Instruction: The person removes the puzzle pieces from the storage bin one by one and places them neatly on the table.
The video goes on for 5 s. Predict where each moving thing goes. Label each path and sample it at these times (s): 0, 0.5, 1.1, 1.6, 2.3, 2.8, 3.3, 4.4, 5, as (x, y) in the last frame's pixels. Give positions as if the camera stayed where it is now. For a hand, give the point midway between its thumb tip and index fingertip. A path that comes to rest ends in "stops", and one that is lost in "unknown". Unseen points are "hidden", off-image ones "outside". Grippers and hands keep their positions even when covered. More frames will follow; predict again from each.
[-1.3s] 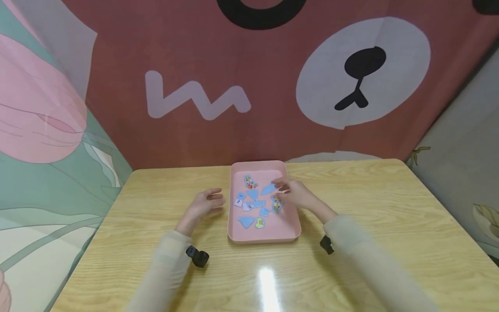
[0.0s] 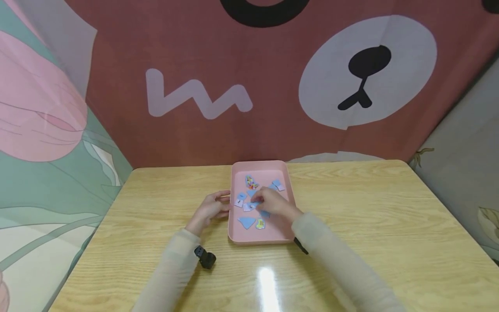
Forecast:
long blue and lavender puzzle piece: (253, 206) (253, 206) (261, 195) (283, 177) (314, 179) (315, 183) stops
right hand: (256, 206) (257, 207) (266, 195) (288, 176) (319, 180) (320, 184) (319, 184) (313, 181) (272, 192)

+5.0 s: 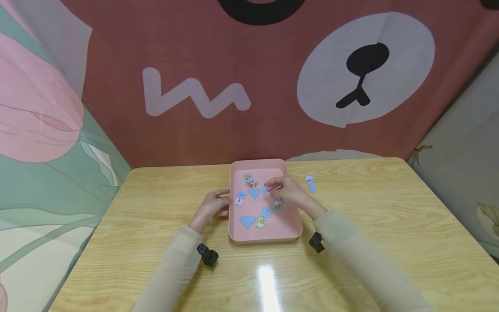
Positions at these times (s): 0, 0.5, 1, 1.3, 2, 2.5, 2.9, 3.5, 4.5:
blue triangular puzzle piece: (247, 221) (247, 221) (247, 221) (247, 221) (247, 219) (261, 199) (283, 179) (324, 177) (325, 182)
right hand: (271, 191) (256, 206) (249, 217) (248, 221) (250, 220) (264, 197) (289, 179) (329, 177) (332, 181)

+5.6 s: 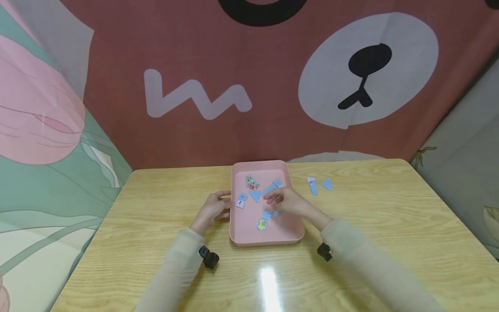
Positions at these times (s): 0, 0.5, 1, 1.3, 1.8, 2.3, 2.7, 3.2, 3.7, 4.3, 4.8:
small yellow-green puzzle piece: (262, 224) (262, 224) (262, 224) (262, 223) (264, 223) (279, 189) (304, 177) (327, 176) (340, 181) stops
right hand: (271, 204) (265, 219) (263, 225) (262, 226) (266, 224) (285, 190) (309, 176) (333, 174) (346, 179) stops

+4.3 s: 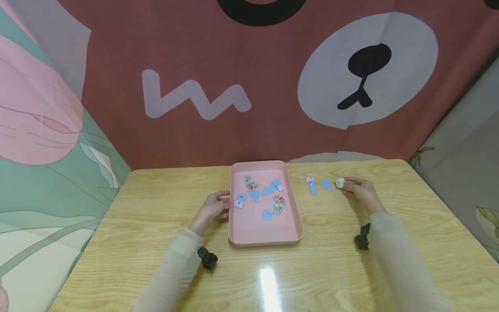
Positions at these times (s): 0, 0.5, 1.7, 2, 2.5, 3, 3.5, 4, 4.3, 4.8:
small blue squarish puzzle piece: (267, 215) (267, 215) (267, 215) (267, 215) (267, 215) (267, 215) (267, 215) (267, 216) (269, 211) (286, 185)
right hand: (346, 182) (346, 182) (304, 177) (282, 189) (269, 209) (268, 214) (266, 217) (268, 217) (272, 210) (290, 185)

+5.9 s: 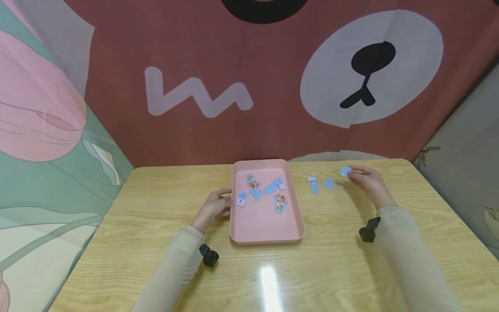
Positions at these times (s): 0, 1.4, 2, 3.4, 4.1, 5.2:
small blue squarish puzzle piece: (345, 172) (356, 182) stops
right hand: (351, 170) (363, 183) (363, 184) (306, 176) (280, 194) (280, 202)

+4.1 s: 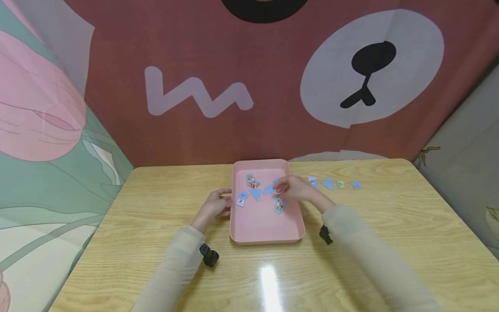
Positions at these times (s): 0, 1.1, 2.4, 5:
multicolored patterned puzzle piece: (280, 204) (278, 203) (282, 187) (375, 185)
right hand: (280, 194) (280, 202) (290, 183) (386, 187)

